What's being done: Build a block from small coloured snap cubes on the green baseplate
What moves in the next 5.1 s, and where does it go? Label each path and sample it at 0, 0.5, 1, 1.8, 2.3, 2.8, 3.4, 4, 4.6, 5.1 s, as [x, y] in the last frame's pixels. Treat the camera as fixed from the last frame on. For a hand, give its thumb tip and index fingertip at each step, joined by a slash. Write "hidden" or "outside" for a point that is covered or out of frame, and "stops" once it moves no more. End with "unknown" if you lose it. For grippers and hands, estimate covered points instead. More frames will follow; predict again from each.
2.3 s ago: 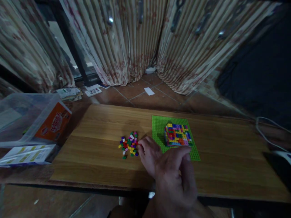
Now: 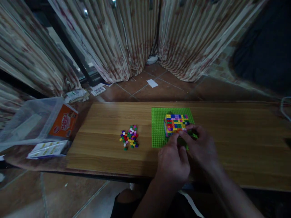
small yellow snap cube: hidden hidden hidden [136, 144] [136, 144] [135, 145] [156, 131] [184, 120] [172, 129] [175, 129]
left hand: [183, 148]/[182, 132] [183, 149]/[180, 133] [189, 146]/[194, 136] unknown
right hand: [181, 130]/[185, 130] [180, 131]/[185, 130] [187, 127]/[189, 129] [140, 150]/[139, 147] [140, 144]/[136, 143] [136, 146]/[133, 147] [155, 133]/[156, 128] [187, 127]/[181, 121] [176, 131]/[172, 129] [181, 129]/[180, 123]

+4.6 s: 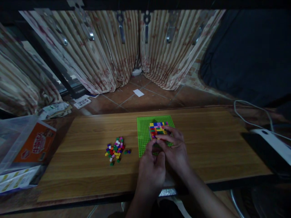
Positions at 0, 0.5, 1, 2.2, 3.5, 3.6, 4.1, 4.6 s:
small dark green snap cube: hidden hidden hidden hidden [143, 145] [151, 143] [158, 138] [158, 138]
left hand: [163, 151]/[159, 140] [163, 152]/[159, 139] [164, 156]/[159, 140] [191, 176]/[200, 168] [157, 161]/[162, 151] [148, 151]/[151, 146] [161, 150]/[158, 143] [164, 153]/[162, 140]
right hand: [159, 139]/[156, 137] [164, 137]/[162, 130] [162, 135]/[164, 128] [142, 156]/[139, 146] [148, 148]/[148, 144] [156, 143]/[156, 140] [163, 139]/[158, 138] [162, 141]/[158, 139]

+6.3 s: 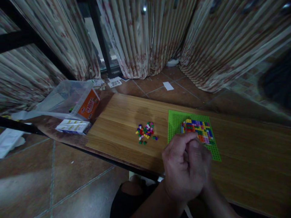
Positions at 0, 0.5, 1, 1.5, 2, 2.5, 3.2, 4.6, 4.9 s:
small orange-yellow snap cube: [147, 137] [171, 135] [194, 133] [216, 131] [191, 135] [197, 136] hidden hidden hidden
left hand: [194, 143]/[200, 136] [196, 147]/[204, 141] [177, 133]/[178, 130] [194, 142]/[193, 138] [196, 147]/[195, 138] [199, 149]/[195, 138] [201, 152]/[196, 136] [205, 157]/[215, 144] [202, 154]/[212, 142]

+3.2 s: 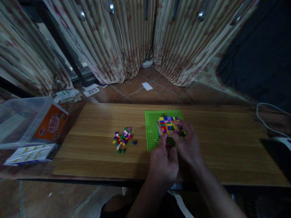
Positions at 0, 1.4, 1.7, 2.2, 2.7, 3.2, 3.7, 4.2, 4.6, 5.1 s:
small yellow snap cube: hidden [122, 146] [122, 145] [144, 141] [168, 135] [167, 134] [170, 132] hidden hidden hidden
left hand: [174, 147]/[169, 133] [167, 158]/[175, 142] [164, 155]/[172, 140] [139, 146]/[142, 135] [167, 144]/[167, 138] [172, 147]/[170, 137] [172, 147]/[168, 135] [172, 150]/[169, 135] [176, 153]/[169, 135] [176, 153]/[167, 136]
right hand: [171, 130]/[173, 124] [127, 149]/[121, 148] [125, 147]/[121, 148] [143, 146]/[138, 143] [171, 136]/[169, 135] [171, 135]/[168, 135] [175, 132]/[175, 129] [170, 130]/[180, 121] [170, 132]/[179, 122] [176, 128]/[180, 122]

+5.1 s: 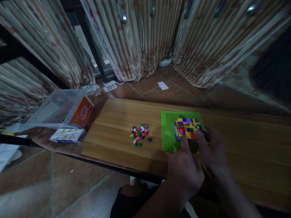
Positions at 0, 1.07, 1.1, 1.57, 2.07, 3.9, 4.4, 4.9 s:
green baseplate with multicoloured cube block: [183, 131] [183, 131] [183, 131] [184, 135] [187, 139] [184, 135] stops
small green snap cube: hidden hidden hidden hidden hidden [137, 151] [141, 149] [146, 146]
left hand: [195, 156]/[185, 137] [163, 145]/[166, 149] [161, 145]/[165, 149] [138, 145]/[142, 144] [138, 185]/[143, 178] [124, 161]/[131, 153] [139, 147]/[143, 145] [147, 149]/[150, 145]
right hand: [198, 131]/[202, 125] [186, 128]/[184, 118] [184, 128]/[183, 118] [181, 132]/[180, 121] [205, 129]/[202, 119] [269, 168]/[265, 175] unknown

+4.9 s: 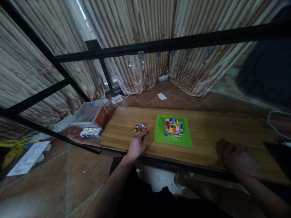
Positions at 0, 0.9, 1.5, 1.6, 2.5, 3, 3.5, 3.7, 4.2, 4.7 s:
small green snap cube: [144, 134] [170, 125] [169, 125] [168, 126] [167, 127] hidden hidden hidden hidden hidden
small coloured snap cube: hidden hidden hidden hidden hidden hidden hidden [142, 130] [166, 129] [168, 127]
left hand: [145, 137]/[147, 135] [167, 130]/[170, 130] [165, 128]/[168, 125] [166, 128]/[167, 125] [169, 128]/[166, 127] [139, 140]/[140, 140] [145, 135]/[148, 133] [145, 133]/[147, 132] [165, 133]/[168, 131] [167, 131]/[169, 130]

